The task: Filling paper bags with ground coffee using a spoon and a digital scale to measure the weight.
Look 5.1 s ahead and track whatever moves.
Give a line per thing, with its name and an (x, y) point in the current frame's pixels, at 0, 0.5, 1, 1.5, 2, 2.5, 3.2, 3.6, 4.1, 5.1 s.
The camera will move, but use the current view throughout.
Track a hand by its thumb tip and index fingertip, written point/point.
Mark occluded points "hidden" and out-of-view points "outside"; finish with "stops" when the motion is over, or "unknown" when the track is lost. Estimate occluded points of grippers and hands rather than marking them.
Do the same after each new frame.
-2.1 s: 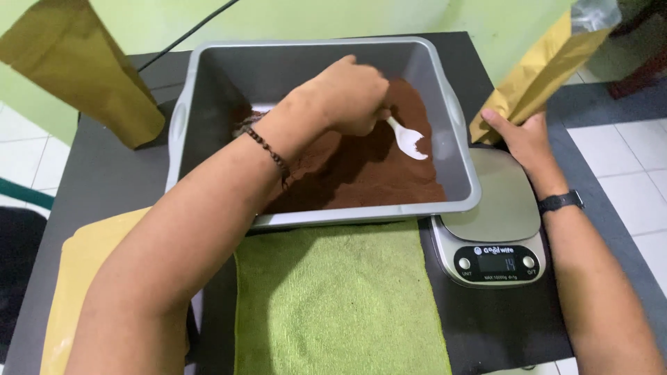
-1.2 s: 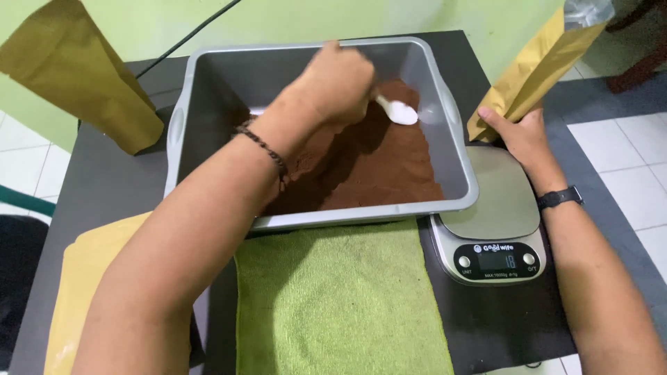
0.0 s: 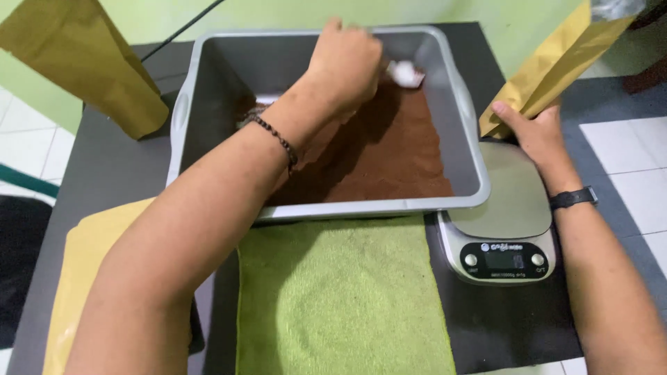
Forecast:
white plastic spoon: (402, 73) (406, 58) (394, 82) (393, 66) (403, 59) (397, 91) (400, 100) (402, 112) (404, 116) (412, 136)
left hand: (375, 67)/(364, 78) (363, 69)/(360, 82) (361, 75)/(357, 90) (368, 60)/(364, 65) (366, 75)/(359, 87) (355, 77)/(357, 92) (368, 80)/(355, 95) (379, 87)/(368, 97) (378, 91)/(362, 106) (393, 106)/(382, 120)
right hand: (497, 105)/(531, 81) (497, 105)/(531, 80) (496, 105)/(530, 79) (495, 105)/(524, 85) (495, 104)/(518, 85) (495, 105)/(528, 82) (497, 104)/(527, 81) (495, 103)/(525, 80) (495, 105)/(521, 83) (496, 104)/(518, 84)

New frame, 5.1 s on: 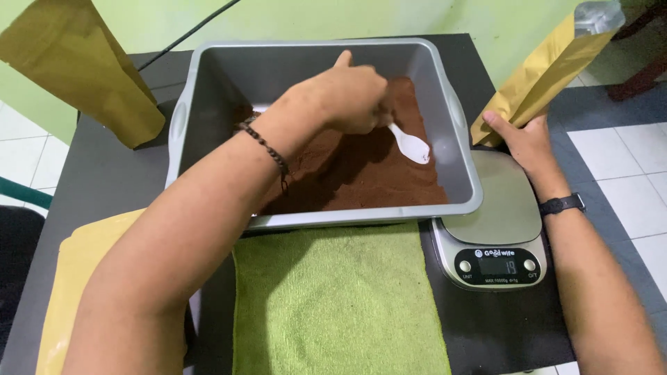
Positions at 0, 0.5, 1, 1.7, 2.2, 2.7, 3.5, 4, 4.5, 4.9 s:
white plastic spoon: (409, 144) (412, 135) (411, 119) (390, 97) (381, 95) (365, 84) (382, 72) (397, 91) (396, 86) (396, 81)
left hand: (391, 114)/(380, 128) (396, 104)/(381, 117) (392, 97)/(374, 102) (366, 81)/(349, 87) (358, 79)/(344, 85) (344, 66)/(323, 75) (359, 55)/(339, 72) (374, 91)/(361, 91) (370, 89)/(360, 90) (362, 87)/(357, 88)
right hand: (489, 113)/(510, 95) (491, 112)/(518, 92) (490, 113)/(515, 92) (489, 114)/(512, 95) (488, 114)/(514, 94) (487, 116)/(504, 99) (487, 115)/(502, 102) (475, 111)/(521, 96) stops

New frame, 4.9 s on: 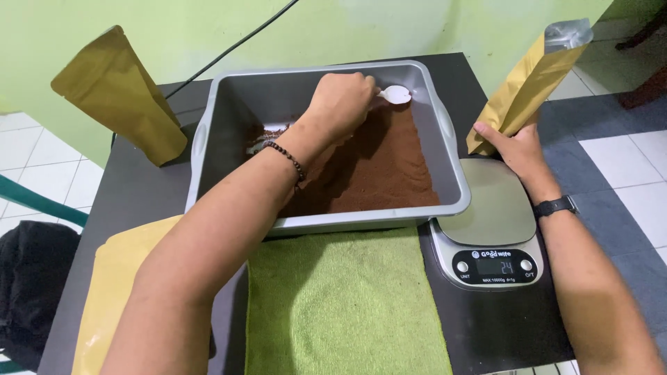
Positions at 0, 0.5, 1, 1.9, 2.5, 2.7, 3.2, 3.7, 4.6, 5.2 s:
white plastic spoon: (392, 95) (390, 108) (391, 114) (400, 108) (396, 133) (397, 132) (399, 147) (402, 149) (409, 179) (400, 152)
left hand: (360, 102)/(356, 103) (363, 106)/(358, 107) (356, 101)/(366, 112) (376, 99)/(365, 101) (372, 123)/(361, 129) (374, 122)/(361, 128) (368, 138)/(361, 139) (382, 129)/(366, 140) (390, 153)/(368, 163) (383, 135)/(358, 147)

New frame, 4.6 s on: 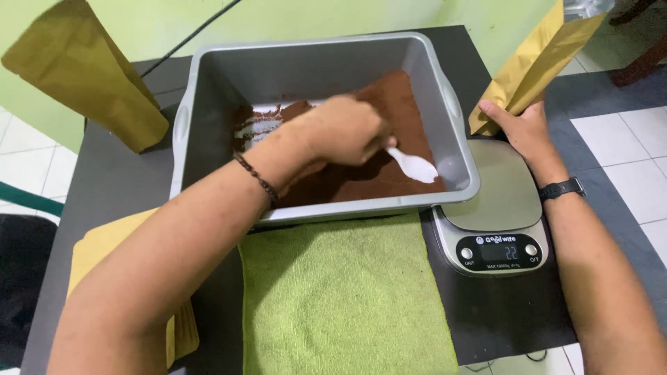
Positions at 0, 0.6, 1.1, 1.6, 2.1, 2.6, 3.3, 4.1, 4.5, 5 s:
white plastic spoon: (412, 166) (402, 137) (396, 123) (396, 93) (394, 108) (393, 94) (388, 85) (391, 93) (400, 83) (394, 115)
left hand: (392, 138)/(367, 149) (384, 118)/(356, 131) (378, 102)/(358, 117) (371, 96)/(356, 109) (374, 98)/(358, 110) (373, 90)/(355, 102) (361, 94)/(357, 87) (356, 98)/(356, 101) (359, 91)/(362, 96) (362, 105)/(359, 117)
right hand: (484, 102)/(514, 79) (484, 101)/(506, 83) (483, 104)/(501, 87) (485, 103)/(509, 82) (484, 103)/(511, 81) (481, 107)/(508, 85) (485, 104)/(513, 84) (485, 103)/(515, 79) (484, 104)/(511, 82) (482, 104)/(503, 86)

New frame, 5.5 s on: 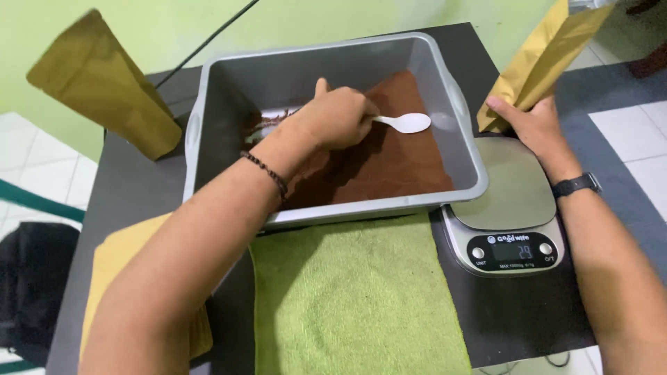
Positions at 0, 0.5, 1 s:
white plastic spoon: (404, 123) (413, 134) (416, 118)

